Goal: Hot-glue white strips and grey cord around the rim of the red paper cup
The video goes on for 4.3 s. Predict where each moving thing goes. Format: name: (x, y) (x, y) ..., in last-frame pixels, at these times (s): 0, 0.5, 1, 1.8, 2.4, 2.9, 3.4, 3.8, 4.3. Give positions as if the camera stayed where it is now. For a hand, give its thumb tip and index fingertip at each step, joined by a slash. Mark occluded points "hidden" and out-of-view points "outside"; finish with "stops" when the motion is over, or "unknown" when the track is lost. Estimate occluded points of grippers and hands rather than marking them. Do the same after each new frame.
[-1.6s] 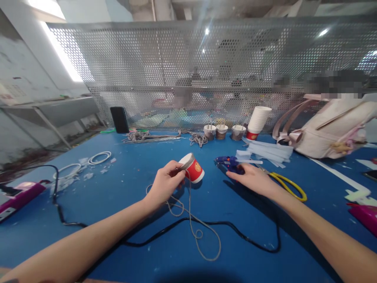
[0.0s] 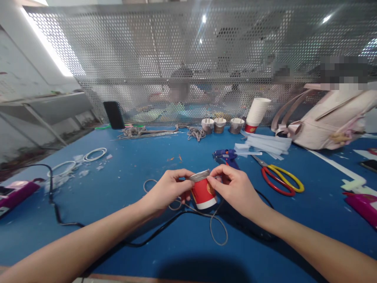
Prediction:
red paper cup: (203, 189) (203, 189) (203, 188) (198, 172) (197, 173) (188, 158) (193, 159) (199, 166) (196, 163)
blue hot glue gun: (226, 158) (226, 158) (226, 158) (226, 158) (226, 158) (226, 158) (227, 153) (225, 151) (237, 179)
long grey cord: (211, 217) (211, 216) (211, 216) (212, 216) (213, 215) (206, 208) (202, 205) (203, 210) (202, 215)
left hand: (202, 186)/(207, 186) (202, 187)/(205, 188) (201, 183)/(201, 191) (198, 180)/(209, 181) (206, 180)/(205, 183) (190, 167)/(188, 168) (192, 166)/(189, 166) (196, 173)/(196, 174) (195, 172)/(194, 173)
right hand: (216, 179)/(218, 183) (217, 179)/(218, 183) (219, 179)/(219, 182) (214, 179)/(209, 177) (214, 177)/(210, 168) (236, 185)/(239, 191) (227, 168)/(236, 163) (228, 162)/(225, 159) (228, 186)/(231, 193)

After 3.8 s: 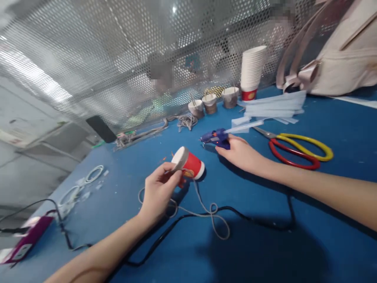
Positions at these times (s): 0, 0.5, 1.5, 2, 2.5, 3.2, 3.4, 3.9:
blue hot glue gun: (216, 138) (227, 175) (218, 187) (217, 188) (221, 184) (227, 175) (227, 175) (222, 184)
right hand: (224, 148)/(221, 145) (222, 183)/(229, 188) (217, 192)/(226, 195) (217, 194)/(224, 195) (218, 191)/(229, 194) (222, 181)/(228, 190) (222, 182)/(230, 191) (218, 191)/(232, 198)

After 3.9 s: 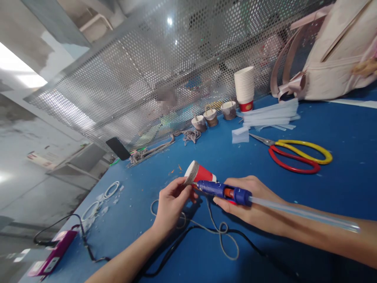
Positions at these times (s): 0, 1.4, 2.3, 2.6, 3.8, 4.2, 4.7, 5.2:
red paper cup: (200, 175) (198, 180) (199, 181) (195, 177) (188, 173) (197, 186) (200, 192) (200, 194)
blue hot glue gun: (224, 192) (230, 180) (231, 173) (233, 160) (232, 156) stops
left hand: (200, 187)/(202, 183) (195, 187)/(199, 185) (194, 188)/(197, 186) (191, 184)/(193, 180) (192, 189)/(195, 185) (197, 191)/(200, 187) (198, 192)/(201, 193) (198, 193)/(197, 200)
right hand: (223, 199)/(238, 206) (226, 187)/(234, 196) (228, 183)/(244, 196) (230, 167)/(245, 183) (202, 196)/(203, 197) (210, 188)/(211, 196) (211, 182)/(213, 189) (210, 186)/(215, 191)

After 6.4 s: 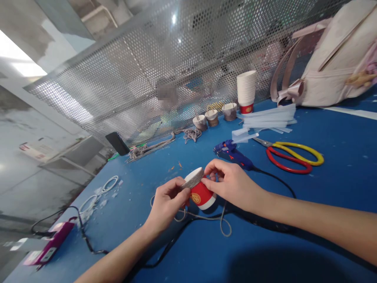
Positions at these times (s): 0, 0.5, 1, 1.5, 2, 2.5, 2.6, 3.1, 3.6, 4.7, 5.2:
red paper cup: (200, 189) (201, 184) (198, 185) (197, 186) (190, 171) (189, 169) (191, 170) (192, 172) (191, 176) stops
blue hot glue gun: (232, 153) (232, 153) (232, 153) (232, 153) (232, 153) (227, 150) (229, 151) (227, 154) (220, 183) (221, 180) (219, 184)
long grey cord: (216, 219) (216, 219) (216, 218) (216, 218) (197, 216) stops
left hand: (197, 190)/(195, 198) (200, 190)/(204, 189) (199, 190)/(203, 189) (199, 191)/(202, 190) (190, 180)/(190, 181) (189, 179)/(189, 179) (191, 180)/(191, 181) (192, 180)/(192, 180) (192, 180)/(193, 181) (191, 182)/(192, 183) (191, 183)/(192, 185)
right hand: (211, 181)/(212, 179) (211, 185)/(205, 180) (209, 186)/(200, 182) (213, 185)/(212, 189) (225, 277)/(209, 268) (240, 157)/(248, 154) (236, 158)/(239, 154) (229, 162)/(235, 171) (220, 188)/(230, 196) (221, 186)/(235, 194) (222, 191)/(234, 199)

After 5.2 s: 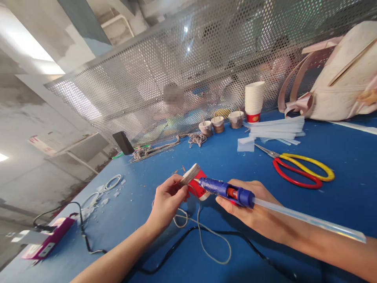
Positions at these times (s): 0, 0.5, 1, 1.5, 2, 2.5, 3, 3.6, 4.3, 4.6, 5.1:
red paper cup: (196, 182) (197, 182) (196, 183) (196, 184) (198, 183) (194, 179) (190, 172) (192, 180) (202, 197) stops
blue hot glue gun: (227, 191) (231, 180) (231, 178) (232, 177) (225, 192) (229, 154) (235, 163) stops
long grey cord: (198, 222) (199, 223) (198, 223) (198, 223) (198, 223) (198, 222) (199, 223) (213, 227) (213, 221) stops
left hand: (195, 188)/(196, 190) (193, 188)/(194, 191) (193, 189)/(193, 191) (193, 188)/(192, 192) (196, 189)/(198, 192) (193, 186)/(195, 186) (188, 184)/(191, 186) (193, 190)/(198, 188) (201, 195)/(201, 199) (201, 195)/(199, 202) (200, 195)/(198, 204)
right hand: (227, 198)/(240, 208) (229, 188)/(242, 199) (230, 185)/(245, 198) (230, 184)/(239, 200) (226, 200)/(228, 210) (231, 158)/(232, 162) (246, 181)/(261, 187) (207, 192)/(208, 199) (215, 189)/(214, 193) (214, 190)/(215, 194) (215, 191)/(217, 195)

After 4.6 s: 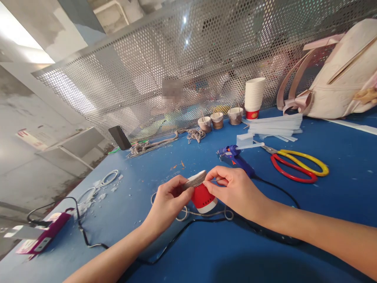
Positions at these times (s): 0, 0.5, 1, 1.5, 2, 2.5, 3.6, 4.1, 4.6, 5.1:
red paper cup: (201, 193) (201, 192) (201, 192) (201, 192) (201, 192) (202, 188) (198, 180) (196, 179) (192, 174) (195, 174)
long grey cord: (212, 215) (212, 214) (212, 215) (211, 215) (211, 214) (211, 214) (210, 213) (200, 213) (195, 217) (202, 213)
left hand: (201, 190)/(199, 196) (200, 190)/(197, 198) (200, 190)/(196, 198) (201, 190)/(195, 199) (199, 190)/(193, 199) (199, 189)/(200, 193) (198, 190)/(200, 193) (199, 188)/(198, 192) (192, 178)/(190, 182) (193, 180)/(192, 183)
right hand: (214, 184)/(214, 188) (214, 186)/(216, 190) (214, 185)/(216, 190) (213, 186)/(217, 191) (212, 185)/(218, 188) (215, 186)/(210, 181) (213, 187)/(212, 183) (211, 197)/(212, 203) (247, 270)/(254, 273) (240, 166)/(243, 161)

